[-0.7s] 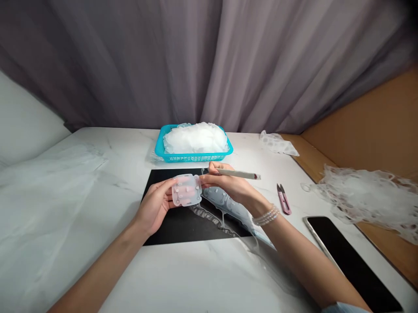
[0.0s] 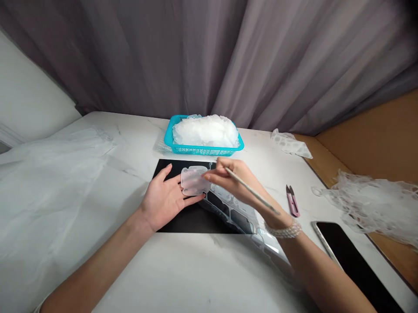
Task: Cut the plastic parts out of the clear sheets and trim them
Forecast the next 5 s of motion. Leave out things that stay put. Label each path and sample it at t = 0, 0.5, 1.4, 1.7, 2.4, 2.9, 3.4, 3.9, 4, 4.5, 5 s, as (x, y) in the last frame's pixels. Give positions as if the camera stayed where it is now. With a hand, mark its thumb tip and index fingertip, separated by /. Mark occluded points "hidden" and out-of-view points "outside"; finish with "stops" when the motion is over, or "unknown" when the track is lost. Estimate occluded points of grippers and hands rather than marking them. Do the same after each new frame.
white craft knife: (250, 189) (243, 170) (256, 148) (262, 196) (250, 211) (249, 221) (290, 172) (302, 240) (288, 265) (258, 195) (256, 186)
translucent plastic part: (223, 190) (223, 190) (223, 190) (223, 190) (223, 190) (221, 185) (244, 172) (226, 190) (220, 206) (217, 195) (199, 188)
clear plastic sheet with cut-out holes: (232, 213) (232, 213) (232, 213) (232, 213) (232, 213) (214, 201) (221, 199) (220, 209) (219, 211) (223, 213) (223, 213)
left hand: (176, 163)/(199, 170) (178, 164)/(202, 171) (212, 216)/(216, 197) (222, 217)/(220, 195) (225, 223)/(219, 199) (221, 221)/(222, 201) (214, 220)/(222, 203) (222, 183)/(230, 197) (224, 184)/(230, 191) (221, 192)/(213, 208) (193, 174)/(204, 173)
right hand: (205, 173)/(232, 175) (209, 171)/(229, 171) (231, 128)/(218, 135) (228, 184)/(227, 180) (223, 199)/(221, 202) (225, 201)/(218, 200) (259, 166)/(255, 166) (239, 207)/(227, 204) (234, 224)/(218, 223) (224, 182)/(241, 185) (230, 169)/(246, 176)

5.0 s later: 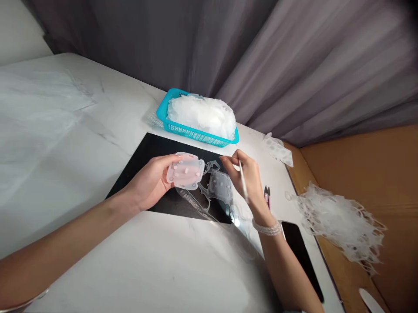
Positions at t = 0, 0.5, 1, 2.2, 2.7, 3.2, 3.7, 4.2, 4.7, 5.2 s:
white craft knife: (243, 180) (255, 178) (260, 181) (240, 185) (249, 170) (251, 138) (261, 201) (246, 205) (247, 223) (232, 227)
translucent plastic part: (185, 171) (193, 175) (190, 172) (184, 176) (198, 156) hidden hidden hidden hidden hidden
clear plastic sheet with cut-out holes: (206, 195) (206, 195) (206, 195) (206, 195) (206, 195) (206, 195) (206, 195) (206, 195) (206, 195) (197, 182)
left hand: (183, 155)/(195, 156) (185, 159)/(199, 161) (175, 151)/(201, 160) (193, 167)/(201, 168) (190, 169)/(196, 162) (203, 224)/(219, 205) (211, 212)/(216, 193) (211, 214)/(209, 190) (207, 210)/(209, 189) (204, 211)/(210, 197)
right hand: (222, 158)/(236, 169) (211, 165)/(233, 171) (219, 160)/(238, 173) (201, 171)/(221, 178) (214, 150)/(235, 160) (237, 112)/(224, 119) (233, 187)/(229, 183) (217, 192)/(210, 190) (221, 201)/(214, 198) (214, 197)/(204, 187)

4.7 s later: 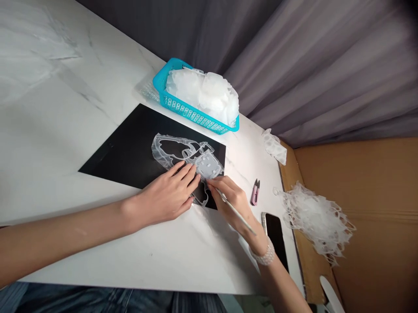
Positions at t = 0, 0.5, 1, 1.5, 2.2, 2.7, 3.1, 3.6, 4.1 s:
white craft knife: (234, 210) (219, 212) (293, 173) (211, 264) (229, 190) (251, 184) (244, 184) (255, 183) (278, 189)
translucent plastic part: (208, 165) (209, 161) (256, 156) (194, 180) (191, 175) (183, 165) (184, 172) (200, 164) (194, 167)
left hand: (195, 194)/(200, 174) (192, 195)/(201, 181) (191, 191)/(205, 178) (205, 173)/(208, 177) (194, 169)/(188, 184) (181, 143)/(198, 152) (186, 149)/(201, 156) (184, 145)/(194, 155) (173, 134)/(201, 154)
right hand: (211, 186)/(204, 183) (204, 182)/(196, 171) (274, 157)/(272, 153) (173, 259)/(172, 212) (213, 167)/(227, 179) (229, 159)/(244, 176) (206, 170)/(228, 177) (221, 163)/(241, 174) (248, 158)/(263, 176)

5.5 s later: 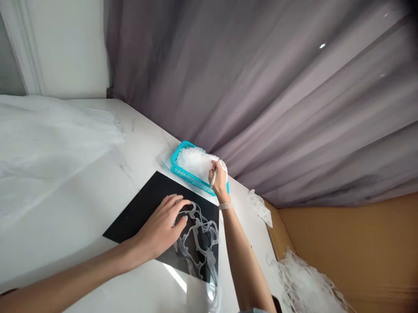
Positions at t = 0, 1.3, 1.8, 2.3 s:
white craft knife: (214, 178) (371, 309) outside (248, 230)
clear plastic sheet with cut-out holes: (199, 239) (338, 287) hidden hidden
right hand: (212, 163)/(213, 159) (347, 273)/(365, 295) outside (241, 208)/(230, 222)

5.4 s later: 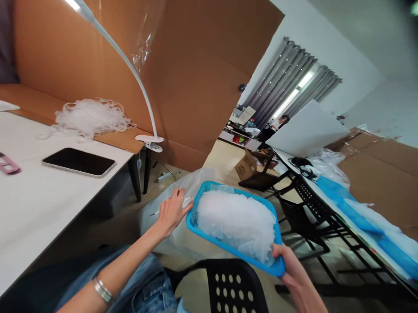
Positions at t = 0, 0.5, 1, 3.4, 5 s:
white craft knife: (159, 211) (158, 194) (151, 195) hidden hidden
blue plastic basket: (235, 228) (217, 210) hidden hidden hidden
heap of translucent plastic parts: (235, 222) (218, 206) hidden hidden hidden
large translucent plastic bag: (173, 217) (181, 217) (178, 207) hidden hidden
left hand: (191, 201)/(187, 192) (168, 190)/(165, 193) (163, 185)/(158, 193) unknown
right hand: (272, 254)/(275, 250) (243, 223)/(240, 216) unknown

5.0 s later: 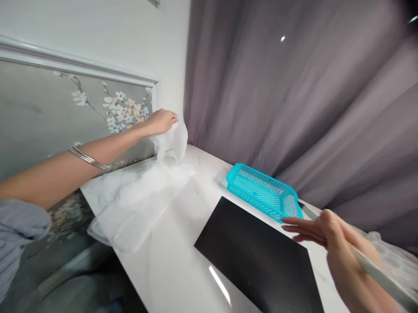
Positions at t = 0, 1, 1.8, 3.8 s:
white craft knife: (359, 259) hidden hidden (403, 290)
clear molded plastic sheet: (171, 150) (328, 281) outside outside
left hand: (178, 123)/(177, 127) (234, 205)/(235, 192) (330, 248)/(335, 263) (312, 245)/(306, 252)

